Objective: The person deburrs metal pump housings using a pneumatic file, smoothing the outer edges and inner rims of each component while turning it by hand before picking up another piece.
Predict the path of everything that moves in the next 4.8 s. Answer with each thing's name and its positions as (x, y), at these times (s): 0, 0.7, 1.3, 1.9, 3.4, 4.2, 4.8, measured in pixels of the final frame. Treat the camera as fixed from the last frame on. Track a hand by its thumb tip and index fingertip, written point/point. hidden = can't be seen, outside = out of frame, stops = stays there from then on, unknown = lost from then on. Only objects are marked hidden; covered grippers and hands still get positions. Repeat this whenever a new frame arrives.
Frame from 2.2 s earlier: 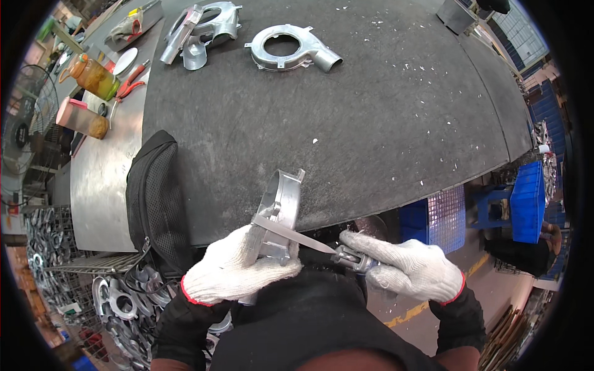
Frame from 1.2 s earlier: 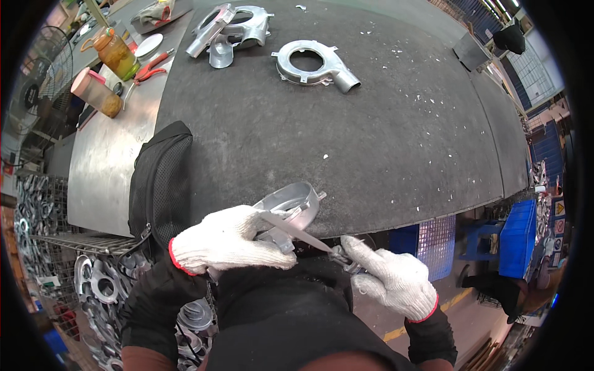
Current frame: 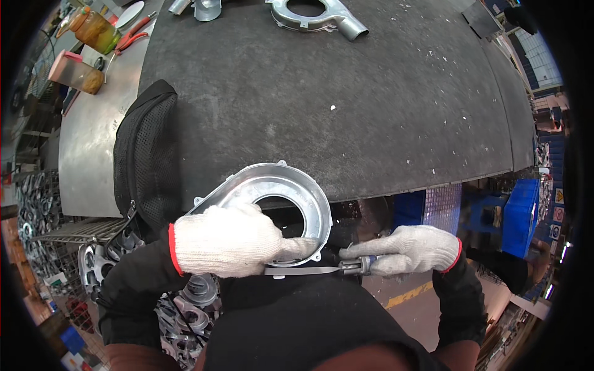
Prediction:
blue pneumatic file: (360, 266) (365, 275) (357, 257) (338, 240) (339, 241) (339, 235) (332, 241)
silver metal pump housing: (271, 210) (278, 203) (284, 183) (274, 183) (269, 193) (271, 192) (274, 196)
left hand: (259, 254)/(309, 243) (268, 265)/(311, 236) (304, 257)/(282, 193) (307, 230)/(288, 163) (272, 241)/(284, 188) (272, 241)/(287, 186) (282, 222)/(288, 199)
right hand: (371, 271)/(345, 254) (378, 283)/(351, 262) (359, 278)/(353, 230) (338, 261)/(337, 211) (345, 270)/(342, 217) (344, 273)/(344, 219) (343, 277)/(341, 225)

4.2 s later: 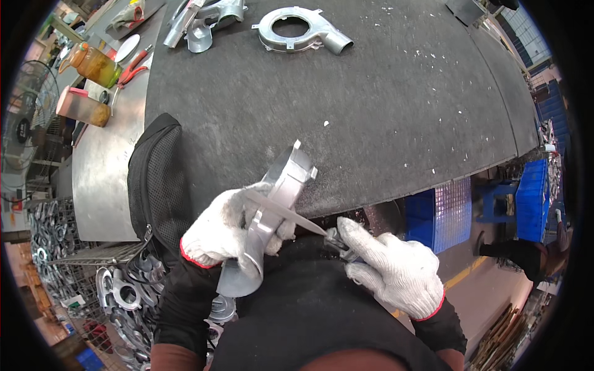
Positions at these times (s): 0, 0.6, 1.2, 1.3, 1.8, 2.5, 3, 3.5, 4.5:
blue pneumatic file: (341, 245) (335, 251) (335, 279) (335, 281) (335, 277) (336, 282) (335, 305) (392, 159) (377, 144)
silver metal pump housing: (272, 211) (274, 214) (282, 218) (280, 220) (281, 219) (279, 221) (278, 217) hidden hidden
silver metal pump housing: (295, 30) (295, 30) (295, 30) (295, 30) (295, 30) (295, 30) (295, 30) (295, 30) (287, 55)
left hand: (275, 255)/(287, 204) (281, 237)/(288, 216) (282, 263)/(287, 235) (285, 260)/(286, 235) (284, 289)/(285, 235) (274, 282)/(281, 235) (278, 281)/(288, 239) (96, 315)/(61, 308) (290, 104)/(286, 58)
right hand: (349, 280)/(343, 230) (349, 284)/(343, 235) (351, 283)/(323, 255) (348, 290)/(326, 263) (348, 286)/(327, 251) (344, 295)/(331, 255) (350, 311)/(313, 288) (386, 184)/(394, 140) (366, 165)/(381, 131)

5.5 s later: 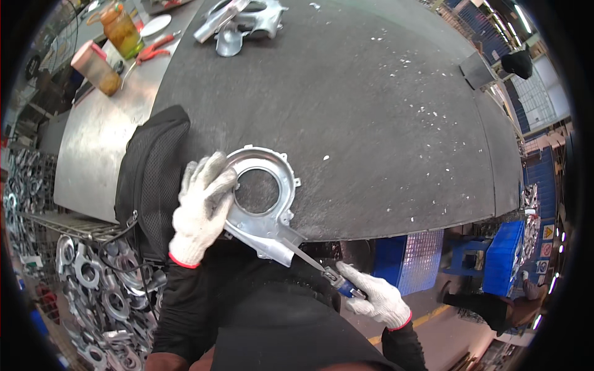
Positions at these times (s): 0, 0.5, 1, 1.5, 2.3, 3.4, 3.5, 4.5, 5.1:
blue pneumatic file: (343, 286) (340, 280) (334, 278) (330, 278) (329, 284) (326, 261) (324, 262) (318, 258) (316, 257)
left hand: (229, 195)/(234, 171) (219, 196)/(235, 169) (219, 195)/(234, 168) (219, 198)/(233, 170) (225, 221)/(231, 184) (245, 244)/(222, 176) (244, 244)/(221, 176) (247, 239)/(237, 188) (243, 241)/(234, 192)
right hand: (344, 301)/(347, 262) (348, 301)/(348, 260) (342, 301)/(334, 266) (341, 301)/(335, 265) (330, 301)/(339, 261) (344, 282)/(327, 250) (345, 282)/(328, 250) (332, 282)/(318, 244) (336, 282)/(325, 245)

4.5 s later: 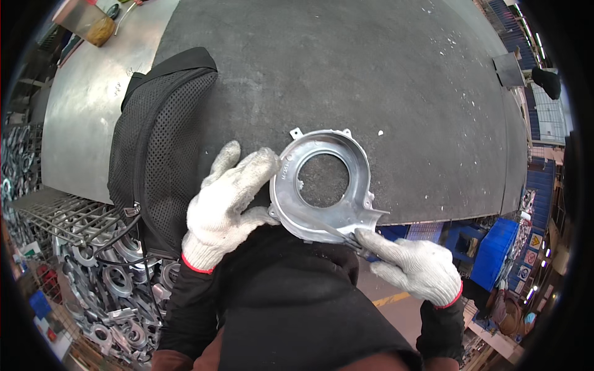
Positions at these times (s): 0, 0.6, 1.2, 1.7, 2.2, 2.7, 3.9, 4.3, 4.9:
blue pneumatic file: (360, 247) (353, 242) (359, 224) (384, 219) (379, 221) (399, 222) (461, 237) (404, 195) (391, 194)
silver metal pump housing: (322, 188) (319, 188) (323, 190) (329, 193) (333, 190) (335, 189) (431, 143) (378, 107) (380, 120)
left hand: (279, 222)/(273, 161) (274, 225)/(268, 166) (289, 231)/(275, 173) (293, 232)/(281, 194) (323, 242)/(346, 232) (331, 237)/(352, 228) (407, 155)/(440, 137) (419, 109)/(403, 73) (429, 105)/(408, 84)
right hand: (372, 273)/(362, 231) (372, 270)/(364, 229) (369, 251)/(365, 202) (389, 242)/(391, 193) (387, 244)/(386, 198) (405, 242)/(406, 202) (448, 268)/(475, 213) (384, 228)/(404, 186) (396, 212)/(397, 172)

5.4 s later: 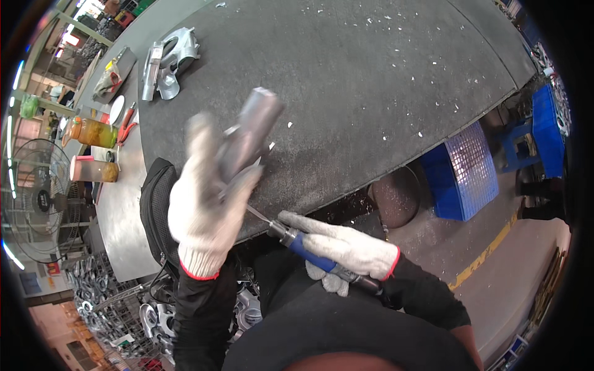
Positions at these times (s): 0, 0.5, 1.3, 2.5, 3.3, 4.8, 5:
blue pneumatic file: (297, 242) (331, 177) (317, 255) (349, 191) (370, 199) (383, 212) (369, 224)
silver metal pump housing: (243, 144) (245, 181) (234, 206) (250, 188) (256, 190) (276, 188) (276, 189)
left hand: (253, 171)/(203, 119) (241, 219)/(215, 200) (213, 237)/(209, 235) (230, 194)/(263, 220) (250, 209)/(272, 225) (260, 215)/(275, 229) (271, 216)/(282, 219)
right hand: (308, 239)/(293, 223) (343, 199)/(309, 175) (322, 244)/(302, 232) (368, 225)/(345, 157) (386, 233)/(366, 163) (393, 241)/(376, 173) (386, 254)/(363, 193)

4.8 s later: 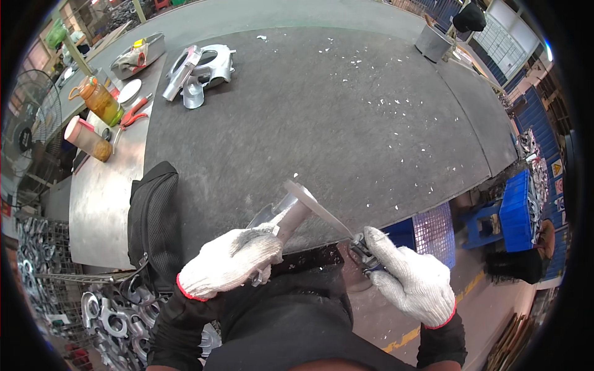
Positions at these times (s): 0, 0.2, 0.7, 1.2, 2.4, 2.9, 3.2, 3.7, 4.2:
blue pneumatic file: (367, 257) (353, 265) (342, 285) (349, 251) (350, 262) (333, 278) (334, 273) (332, 280) (339, 301)
silver metal pump housing: (282, 223) (282, 224) (277, 229) (275, 223) (280, 223) (278, 231) (275, 233) (268, 247) (259, 265)
left hand: (269, 241)/(268, 257) (276, 244)/(277, 250) (276, 253)/(271, 252) (282, 283)/(273, 244) (288, 280)/(275, 249) (280, 295)/(272, 253) (276, 296)/(257, 257) (264, 304)/(250, 266) (243, 305)/(281, 285)
right hand: (369, 280)/(368, 228) (362, 289)/(354, 241) (352, 305)/(333, 260) (355, 281)/(347, 236) (356, 283)/(352, 232) (342, 300)/(324, 259) (350, 295)/(330, 257) (345, 301)/(320, 261) (351, 298)/(339, 296)

